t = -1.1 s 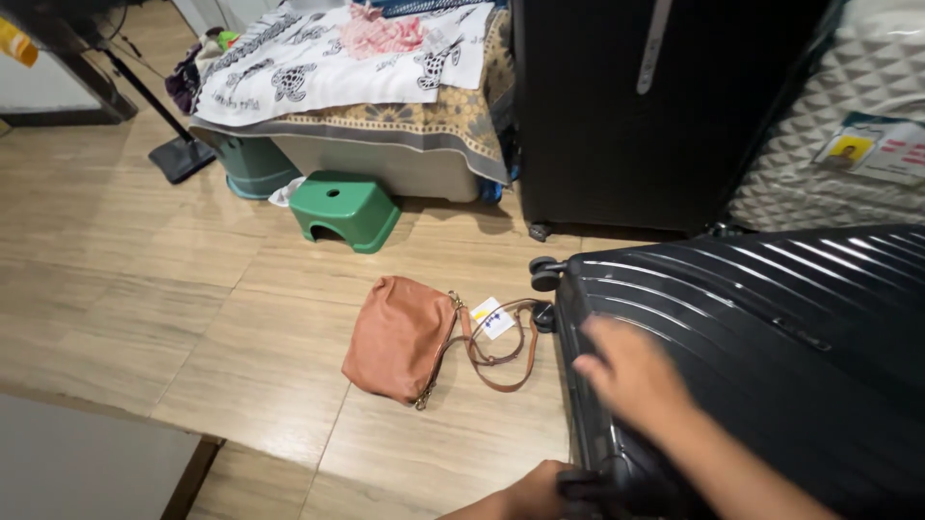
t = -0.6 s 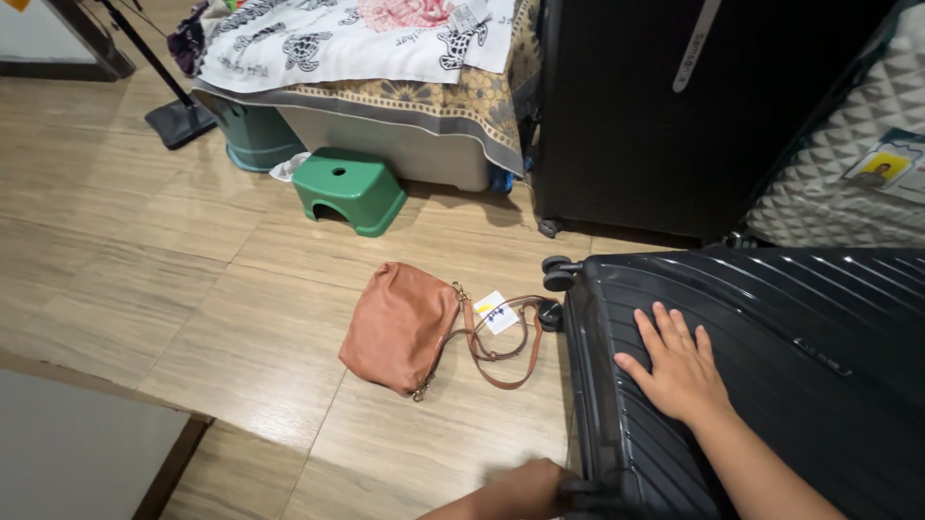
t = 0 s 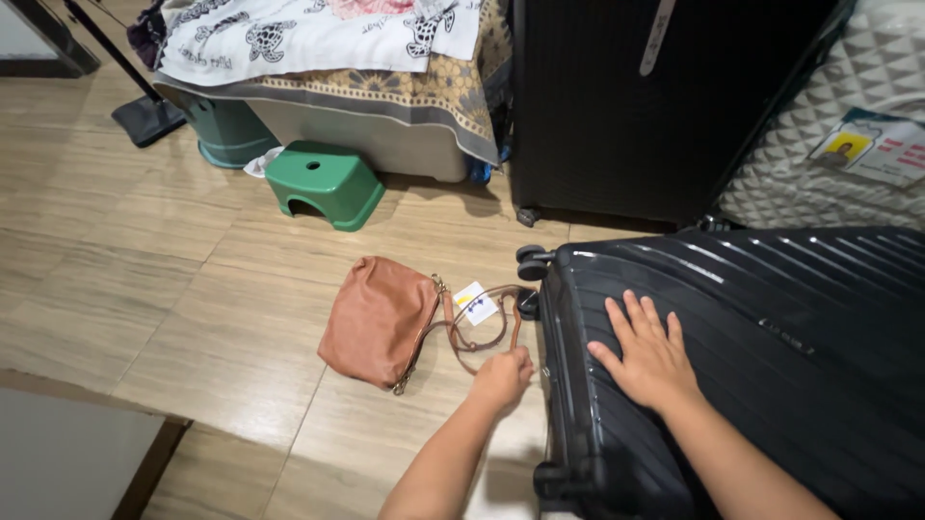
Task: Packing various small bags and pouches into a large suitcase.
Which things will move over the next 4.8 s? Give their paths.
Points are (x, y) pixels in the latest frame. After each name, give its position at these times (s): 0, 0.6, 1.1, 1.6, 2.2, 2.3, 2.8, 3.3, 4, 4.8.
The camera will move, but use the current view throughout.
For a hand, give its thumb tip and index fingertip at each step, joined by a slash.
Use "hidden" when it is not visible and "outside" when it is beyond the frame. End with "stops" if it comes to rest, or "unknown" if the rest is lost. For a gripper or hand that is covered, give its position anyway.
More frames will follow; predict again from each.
black hard-shell suitcase with wavy ridges: (752, 368) (779, 361) (770, 380) (721, 374) (750, 384) (757, 391) (784, 388) (790, 388) (768, 349) (779, 336)
left hand: (534, 371)/(528, 369) (521, 267)/(522, 266) (525, 286)/(519, 292) (537, 308)/(543, 327) (570, 369)/(542, 381) (575, 372)/(549, 383) (576, 375)/(560, 392) (569, 369)/(558, 384) (497, 377)/(517, 393) (482, 400)/(510, 397)
right hand: (593, 345)/(612, 298) (589, 341)/(611, 292) (591, 349)/(615, 300) (816, 421)/(832, 371) outside outside outside outside outside outside

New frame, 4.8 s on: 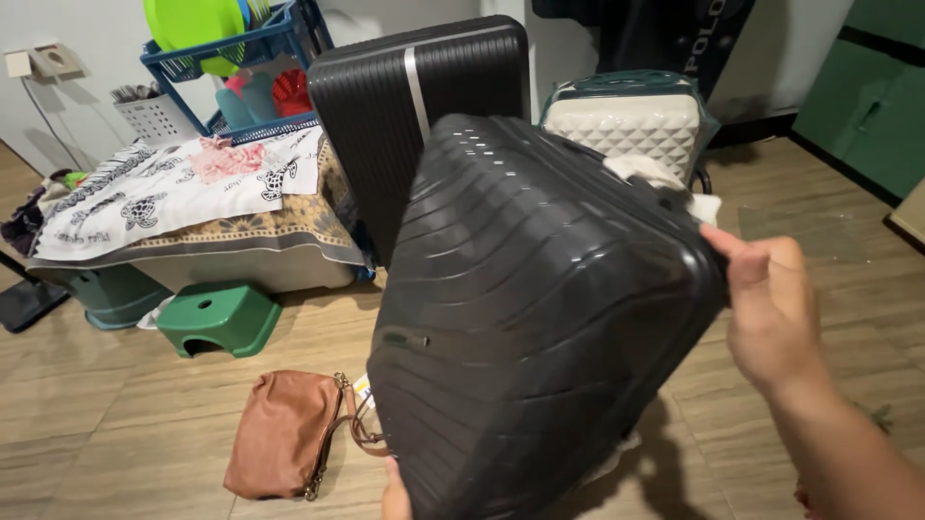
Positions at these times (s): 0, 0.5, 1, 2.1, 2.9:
black hard-shell suitcase with wavy ridges: (535, 318) (468, 301) (476, 295) (482, 296) (527, 302)
right hand: (748, 251)/(710, 236) (617, 329)/(621, 266) (627, 390)/(635, 413) (640, 405)/(633, 399) (637, 452)/(660, 441)

